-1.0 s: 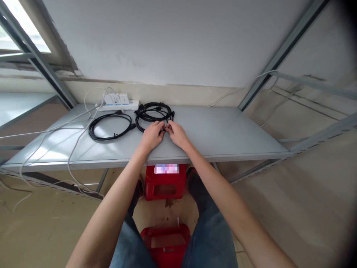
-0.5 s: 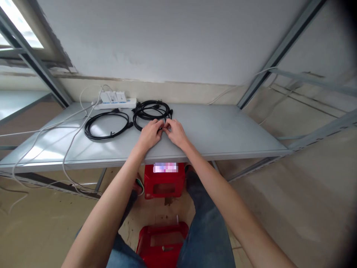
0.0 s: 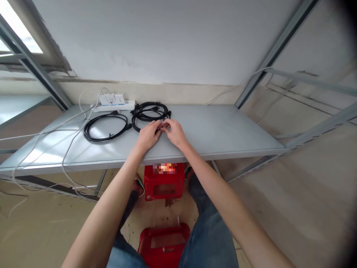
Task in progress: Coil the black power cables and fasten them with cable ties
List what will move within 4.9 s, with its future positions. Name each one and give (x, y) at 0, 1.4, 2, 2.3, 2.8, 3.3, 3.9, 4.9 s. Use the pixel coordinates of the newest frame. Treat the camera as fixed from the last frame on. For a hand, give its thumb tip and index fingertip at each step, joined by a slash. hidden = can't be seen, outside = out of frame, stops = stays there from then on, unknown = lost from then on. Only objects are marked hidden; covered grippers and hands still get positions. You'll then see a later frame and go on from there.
coiled black power cable: (150, 122) (150, 122) (151, 123) (150, 122) (151, 125) (157, 127) (161, 136) (156, 135)
small black twist tie: hidden (163, 127) (176, 125) (206, 121) (209, 121) (214, 121) stops
left hand: (160, 131)/(162, 129) (159, 130)/(158, 130) (162, 132)/(159, 132) (163, 129)/(160, 133) (163, 130)/(160, 133) (165, 136)/(158, 140) (142, 143)/(158, 133) (170, 142)/(169, 139)
right hand: (162, 129)/(161, 128) (161, 131)/(162, 126) (178, 127)/(176, 123) (204, 121)/(205, 120) (209, 122)/(206, 121) (222, 120)/(227, 114) (220, 118)/(224, 112) (217, 118)/(219, 112)

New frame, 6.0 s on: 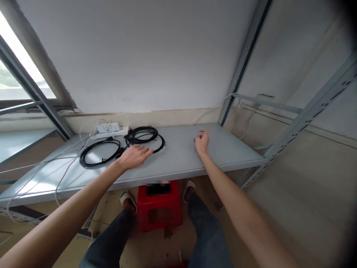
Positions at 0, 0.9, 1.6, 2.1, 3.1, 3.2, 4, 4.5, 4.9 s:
coiled black power cable: (145, 145) (157, 149) (133, 127) (145, 139) (142, 139) stops
left hand: (143, 156)/(148, 156) (157, 161)/(156, 159) (135, 134)/(137, 136) (153, 148)/(151, 150) (151, 148)/(150, 149) stops
right hand: (199, 137)/(200, 131) (195, 136)/(195, 128) (193, 135)/(191, 129) (190, 136)/(187, 131) (152, 147)/(153, 150) (152, 147)/(152, 150) (155, 147)/(152, 147) (155, 147)/(153, 150) (152, 147)/(152, 149)

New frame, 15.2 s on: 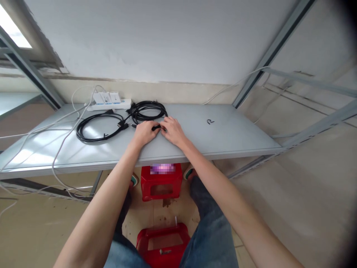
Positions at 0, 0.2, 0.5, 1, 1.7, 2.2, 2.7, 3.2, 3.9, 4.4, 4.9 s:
coiled black power cable: (150, 116) (149, 116) (149, 116) (150, 117) (150, 116) (151, 116) (150, 116) (148, 116) (149, 118) (162, 126) (163, 130)
small black twist tie: (161, 127) (160, 127) (158, 128) (161, 128) (161, 128) (160, 129) (162, 127) (181, 124) (201, 122) stops
left hand: (158, 129)/(159, 127) (159, 128)/(160, 127) (157, 129)/(160, 125) (158, 129)/(161, 126) (158, 129)/(160, 126) (157, 129)/(161, 126) (155, 128)/(159, 121) (155, 128)/(157, 124) (161, 127)/(156, 130) (168, 138)/(164, 139) (174, 144)/(164, 147)
right hand: (162, 129)/(160, 131) (160, 125)/(161, 131) (159, 128)/(160, 130) (160, 130)/(161, 130) (160, 127)/(161, 130) (159, 129)/(160, 130) (163, 128)/(162, 129) (184, 124)/(183, 126) (206, 120)/(204, 121) (203, 120)/(197, 119) (203, 120)/(197, 119)

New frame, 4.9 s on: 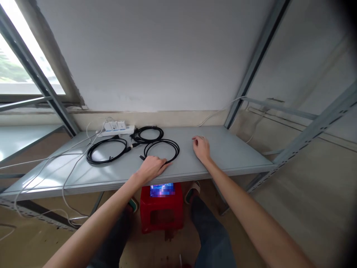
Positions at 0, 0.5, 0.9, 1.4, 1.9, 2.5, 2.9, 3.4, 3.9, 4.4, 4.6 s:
coiled black power cable: (161, 151) (178, 134) stops
coiled black power cable: (148, 135) (148, 135) (148, 135) (148, 135) (149, 134) (150, 141) (149, 143) stops
left hand: (170, 164)/(162, 167) (187, 141)/(179, 143) (189, 131)/(184, 133) (169, 129)/(168, 127) (147, 135)/(146, 137) (154, 153)/(156, 149) (156, 151)/(157, 151) stops
right hand: (196, 141)/(191, 140) (206, 139)/(207, 133) (206, 140)/(207, 135) (203, 140)/(204, 134) (197, 140)/(196, 135) (192, 143)/(188, 138) (188, 143)/(185, 140) (162, 145)/(161, 141) (158, 145)/(162, 152) (157, 147)/(160, 151) (158, 149)/(159, 151)

